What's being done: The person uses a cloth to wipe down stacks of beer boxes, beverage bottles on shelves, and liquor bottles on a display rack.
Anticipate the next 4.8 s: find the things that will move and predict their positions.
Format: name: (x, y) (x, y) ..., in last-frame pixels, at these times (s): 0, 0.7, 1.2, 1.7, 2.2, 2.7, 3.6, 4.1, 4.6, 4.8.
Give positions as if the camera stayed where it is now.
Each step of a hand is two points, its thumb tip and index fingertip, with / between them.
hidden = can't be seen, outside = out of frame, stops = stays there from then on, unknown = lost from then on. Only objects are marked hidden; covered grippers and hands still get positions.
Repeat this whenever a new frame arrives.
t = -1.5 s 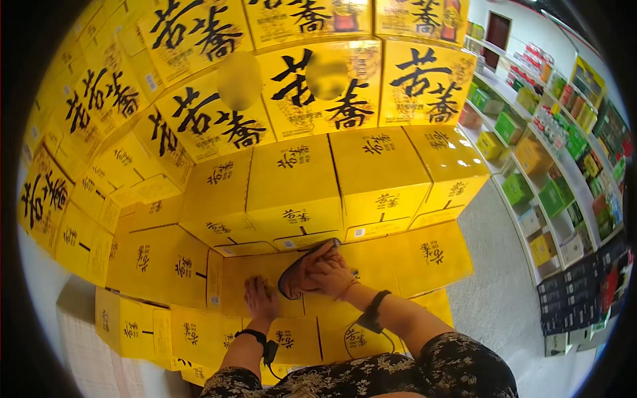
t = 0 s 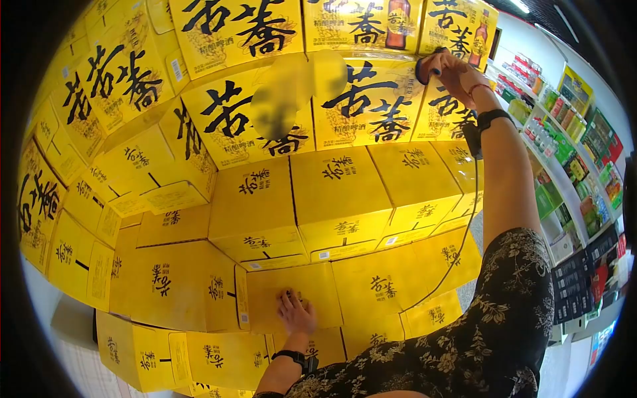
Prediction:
orange cleaning cloth: (430, 66) (405, 69) (473, 163) (455, 191) (561, 239) (606, 258) (618, 212) (610, 210) (600, 182) (588, 161)
left hand: (309, 304)/(291, 291) (308, 303)/(292, 291) (308, 303)/(294, 291) (413, 296)/(408, 279) (464, 300)/(452, 291) (456, 282)/(447, 280) (567, 174)/(564, 167) (585, 166)/(585, 158) (581, 159)/(584, 155) (580, 158)/(584, 155)
right hand: (443, 70)/(434, 60) (434, 82)/(428, 59) (474, 167)/(468, 155) (463, 203)/(457, 189) (568, 239)/(564, 233) (612, 255)/(610, 254) (622, 209)/(623, 212) (611, 209)/(612, 208) (598, 176)/(598, 176) (587, 159)/(586, 157)

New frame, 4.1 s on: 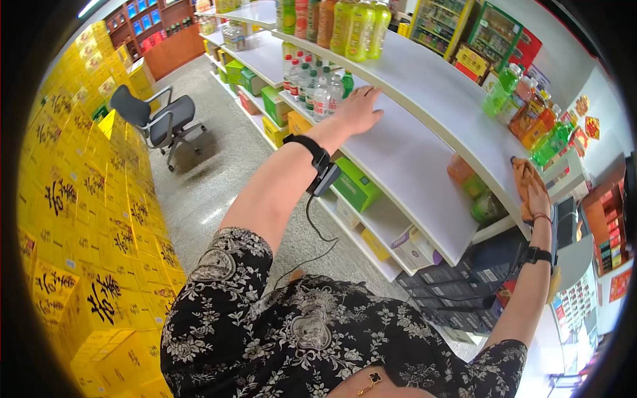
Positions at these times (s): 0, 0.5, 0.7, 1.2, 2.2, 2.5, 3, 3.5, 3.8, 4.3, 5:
orange cleaning cloth: (524, 185) (472, 128) (411, 87) (523, 169) (441, 78) (440, 69) (409, 58) (416, 93) (400, 123) (458, 229) (416, 180)
left hand: (379, 113)/(378, 91) (371, 97)/(384, 79) (366, 95)/(384, 80) (365, 94)/(384, 79) (361, 92)/(380, 74) (361, 91)/(382, 73) (360, 92)/(382, 76) (363, 93)/(381, 81) (362, 94)/(380, 81) (366, 102)/(382, 85) (348, 162)/(353, 147)
right hand: (529, 184)/(533, 176) (462, 117)/(465, 113) (404, 85)/(406, 79) (516, 162)/(519, 151) (443, 86)/(444, 85) (440, 73)/(440, 72) (408, 61)/(407, 59) (424, 96)/(423, 86) (420, 145)/(411, 130) (445, 233)/(452, 229) (416, 186)/(421, 181)

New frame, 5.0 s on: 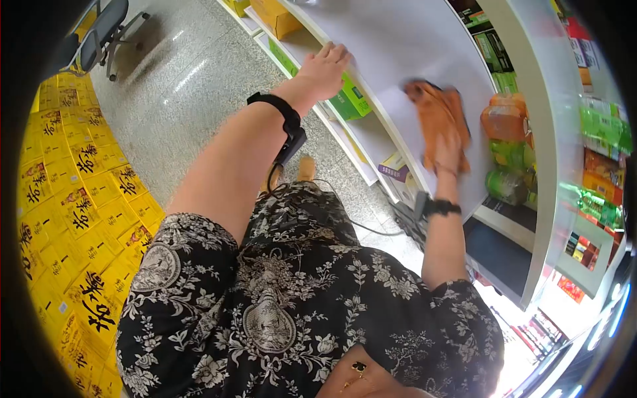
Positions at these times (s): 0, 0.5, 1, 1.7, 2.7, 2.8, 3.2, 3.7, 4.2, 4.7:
orange cleaning cloth: (440, 119) (381, 34) (462, 45) outside (361, 56) (393, 85) (373, 78) (209, 63) (176, 13) outside
left hand: (339, 76)/(352, 49) (328, 78)/(347, 49) (323, 76)/(346, 49) (327, 76)/(345, 49) (171, 144)/(169, 123) (141, 175)/(136, 160) (142, 255)/(139, 254) (131, 232)/(129, 233) (128, 218)/(130, 219) (97, 161)/(100, 163)
right hand: (438, 131)/(446, 123) (372, 50)/(381, 38) (455, 45)/(457, 39) outside (363, 76)/(367, 58) (380, 95)/(385, 78) (338, 68)/(343, 55) (210, 51)/(212, 49) (180, 1)/(181, 0) unknown

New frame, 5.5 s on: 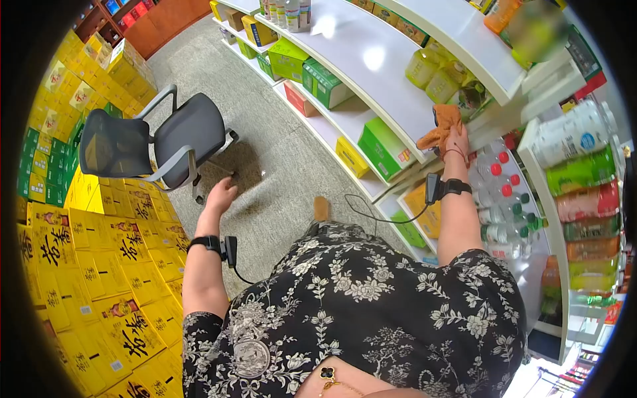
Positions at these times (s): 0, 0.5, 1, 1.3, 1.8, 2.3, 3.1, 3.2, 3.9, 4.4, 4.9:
orange cleaning cloth: (441, 128) (422, 115) (342, 62) (411, 114) (352, 57) (369, 66) (349, 28) (377, 33) (389, 37) (398, 40) (326, 38)
left hand: (235, 188)/(228, 179) (275, 105)/(273, 97) (292, 69)/(296, 63) (298, 55)/(305, 46) (296, 50)/(306, 42) (292, 49)/(305, 41) (289, 48)/(303, 38) (289, 47)/(302, 37) (289, 47)/(300, 36) (288, 47)/(300, 36) (290, 51)/(305, 40)
right hand: (452, 124)/(458, 120) (410, 109)/(425, 107) (334, 63)/(340, 56) (403, 111)/(416, 114) (343, 56)/(355, 53) (363, 68)/(374, 64) (347, 28)/(350, 27) (375, 33)/(380, 36) (332, 10)/(337, 9) (390, 39)/(400, 42) (321, 43)/(328, 35)

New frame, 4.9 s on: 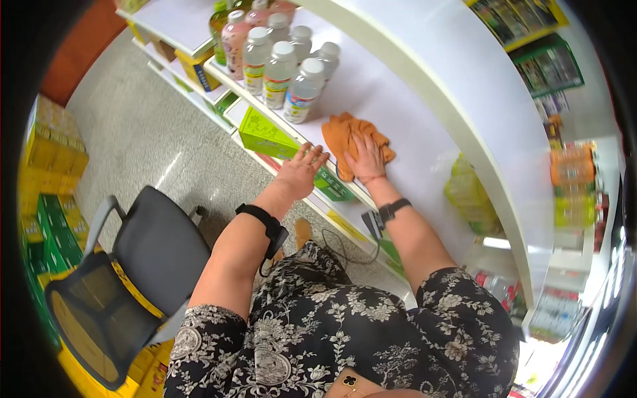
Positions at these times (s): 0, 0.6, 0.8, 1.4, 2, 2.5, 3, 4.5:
orange cleaning cloth: (354, 142) (465, 283) (532, 315) (529, 142) (552, 220) (497, 91) (532, 168) (535, 138)
left hand: (306, 180)/(326, 153) (311, 182)/(325, 154) (312, 179)/(326, 154) (399, 199)/(432, 181) (380, 127)/(439, 80) (372, 116)/(432, 76) (399, 110)/(441, 84) (400, 102)/(431, 76)
right hand: (348, 154)/(357, 134) (472, 294)/(482, 286) (538, 327)/(548, 318) (521, 160)/(527, 121) (543, 226)/(549, 195) (494, 114)/(481, 74) (534, 182)/(528, 161) (530, 132)/(531, 138)

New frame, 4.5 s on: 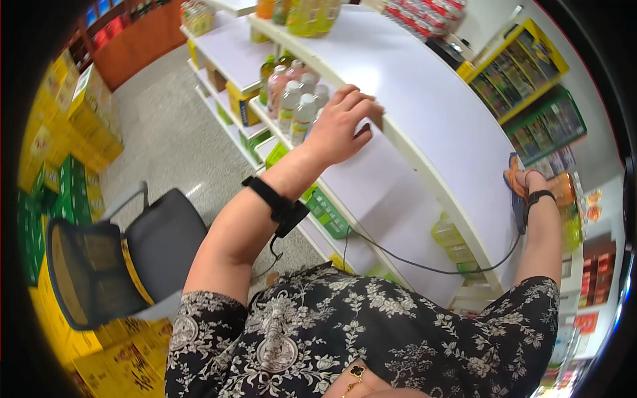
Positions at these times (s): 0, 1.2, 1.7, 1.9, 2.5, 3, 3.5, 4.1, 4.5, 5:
orange cleaning cloth: (516, 177) (394, 141) (245, 185) (233, 146) (228, 98) (239, 76) (260, 70) (262, 67) (246, 58) (210, 40)
left hand: (363, 128)/(380, 110) (157, 300)/(152, 299) (153, 277)/(148, 275) (144, 239)/(139, 238) (150, 125)/(146, 124) (169, 81)/(168, 80) (173, 62)/(173, 61) (191, 47)/(192, 46) (194, 44)/(198, 40) (189, 43)/(197, 38)
right hand: (509, 172)/(512, 179) (414, 150)/(415, 123) (260, 177)/(256, 160) (243, 141)/(243, 129) (232, 92)/(235, 88) (241, 71)/(250, 68) (257, 71)/(269, 64) (255, 71)/(267, 64) (238, 62)/(249, 56) (204, 44)/(213, 38)

